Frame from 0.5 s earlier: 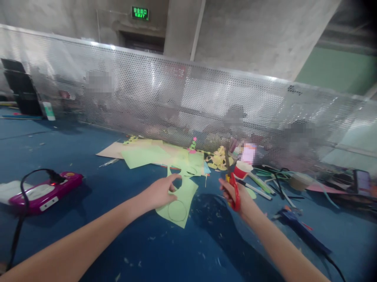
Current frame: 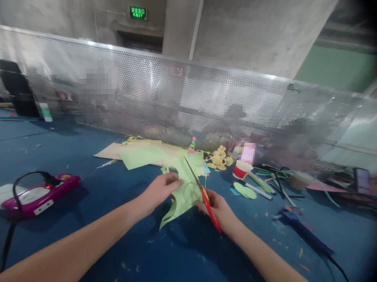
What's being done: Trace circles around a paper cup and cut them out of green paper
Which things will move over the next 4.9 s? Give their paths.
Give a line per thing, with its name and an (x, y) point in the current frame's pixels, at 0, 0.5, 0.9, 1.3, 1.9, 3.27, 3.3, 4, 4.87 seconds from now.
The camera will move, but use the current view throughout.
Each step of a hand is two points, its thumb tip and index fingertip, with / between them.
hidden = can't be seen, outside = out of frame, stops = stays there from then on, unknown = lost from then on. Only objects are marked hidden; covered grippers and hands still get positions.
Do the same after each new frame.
green paper sheet with traced circles: (184, 190) (181, 174) (165, 161) (165, 159) (171, 161) (175, 168) stops
left hand: (186, 181)/(183, 181) (186, 183)/(184, 188) (177, 169)/(175, 170) (176, 167)/(176, 168) (182, 170)/(180, 170) (188, 176)/(189, 178) (189, 176)/(189, 179) (188, 175)/(189, 178) (187, 174)/(187, 176)

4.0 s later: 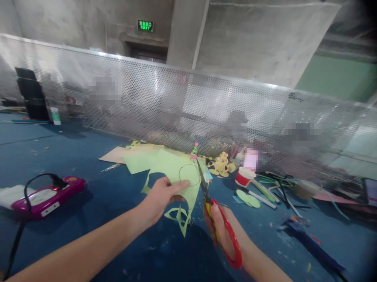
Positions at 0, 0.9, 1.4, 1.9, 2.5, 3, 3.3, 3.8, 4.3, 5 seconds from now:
red and yellow scissors: (210, 204) (210, 204) (211, 203) (210, 203) (210, 205) (209, 205) (209, 206) (208, 206) (207, 207) (205, 210)
green paper sheet with traced circles: (178, 173) (179, 171) (177, 168) (174, 164) (176, 168) (178, 171) (174, 179) (178, 176) (179, 177) (176, 172)
left hand: (191, 181)/(192, 184) (190, 180)/(190, 182) (188, 178)/(185, 179) (183, 173)/(179, 176) unknown
right hand: (208, 201)/(211, 224) (208, 201)/(214, 227) (209, 199)/(215, 224) (206, 199)/(216, 224) (204, 201)/(219, 222) unknown

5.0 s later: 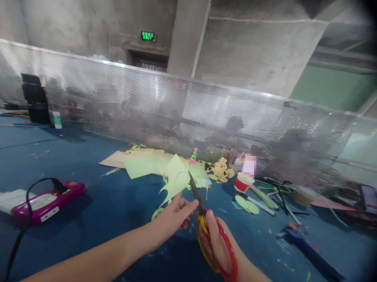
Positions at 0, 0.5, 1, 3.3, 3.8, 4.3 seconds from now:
green paper sheet with traced circles: (176, 177) (169, 172) (178, 172) (182, 173) stops
left hand: (197, 200)/(194, 200) (177, 181)/(177, 189) (186, 186)/(183, 186) (192, 190)/(188, 191) stops
right hand: (202, 206)/(207, 240) (196, 208)/(203, 243) (210, 209)/(200, 239) (210, 213)/(196, 241) unknown

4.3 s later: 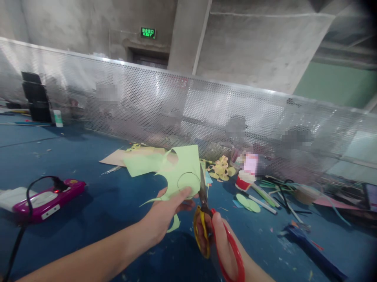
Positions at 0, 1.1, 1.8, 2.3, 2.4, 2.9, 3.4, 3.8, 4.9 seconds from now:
left hand: (192, 187)/(189, 188) (191, 186)/(190, 187) (187, 184)/(189, 184) (185, 183)/(186, 185) (184, 182)/(185, 184) (185, 180)/(183, 179) (190, 184)/(189, 186) (191, 185)/(189, 183) (189, 184)/(188, 181)

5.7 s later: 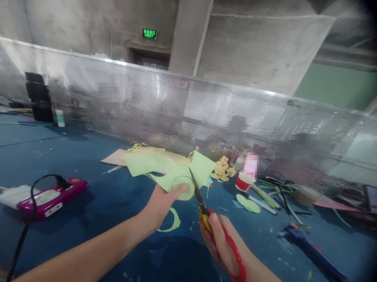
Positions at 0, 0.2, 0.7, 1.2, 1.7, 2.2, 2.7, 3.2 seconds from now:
left hand: (188, 183)/(187, 179) (188, 183)/(187, 180) (186, 180)/(186, 182) (188, 180)/(187, 187) stops
right hand: (207, 208)/(211, 238) (205, 209)/(212, 240) (203, 209)/(214, 236) (206, 211)/(203, 244) (207, 212)/(200, 245) (207, 210)/(206, 243) (207, 208)/(207, 241) (208, 209)/(212, 242)

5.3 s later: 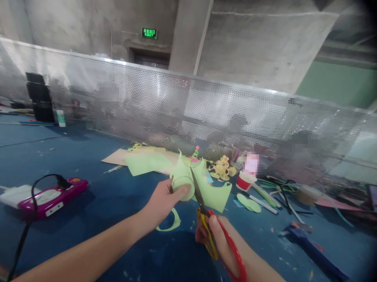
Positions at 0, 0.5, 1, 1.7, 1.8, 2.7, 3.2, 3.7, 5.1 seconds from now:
green paper sheet with traced circles: (199, 183) (199, 183) (198, 183) (195, 183) (195, 184) (191, 187) (188, 190) (190, 188) (193, 185)
left hand: (191, 186)/(187, 194) (192, 186)/(188, 194) (191, 185)/(186, 193) (190, 182)/(186, 190) (190, 181)/(185, 190) (187, 180)/(185, 187) (186, 179)/(184, 185) (187, 180)/(185, 188) (193, 187)/(188, 197)

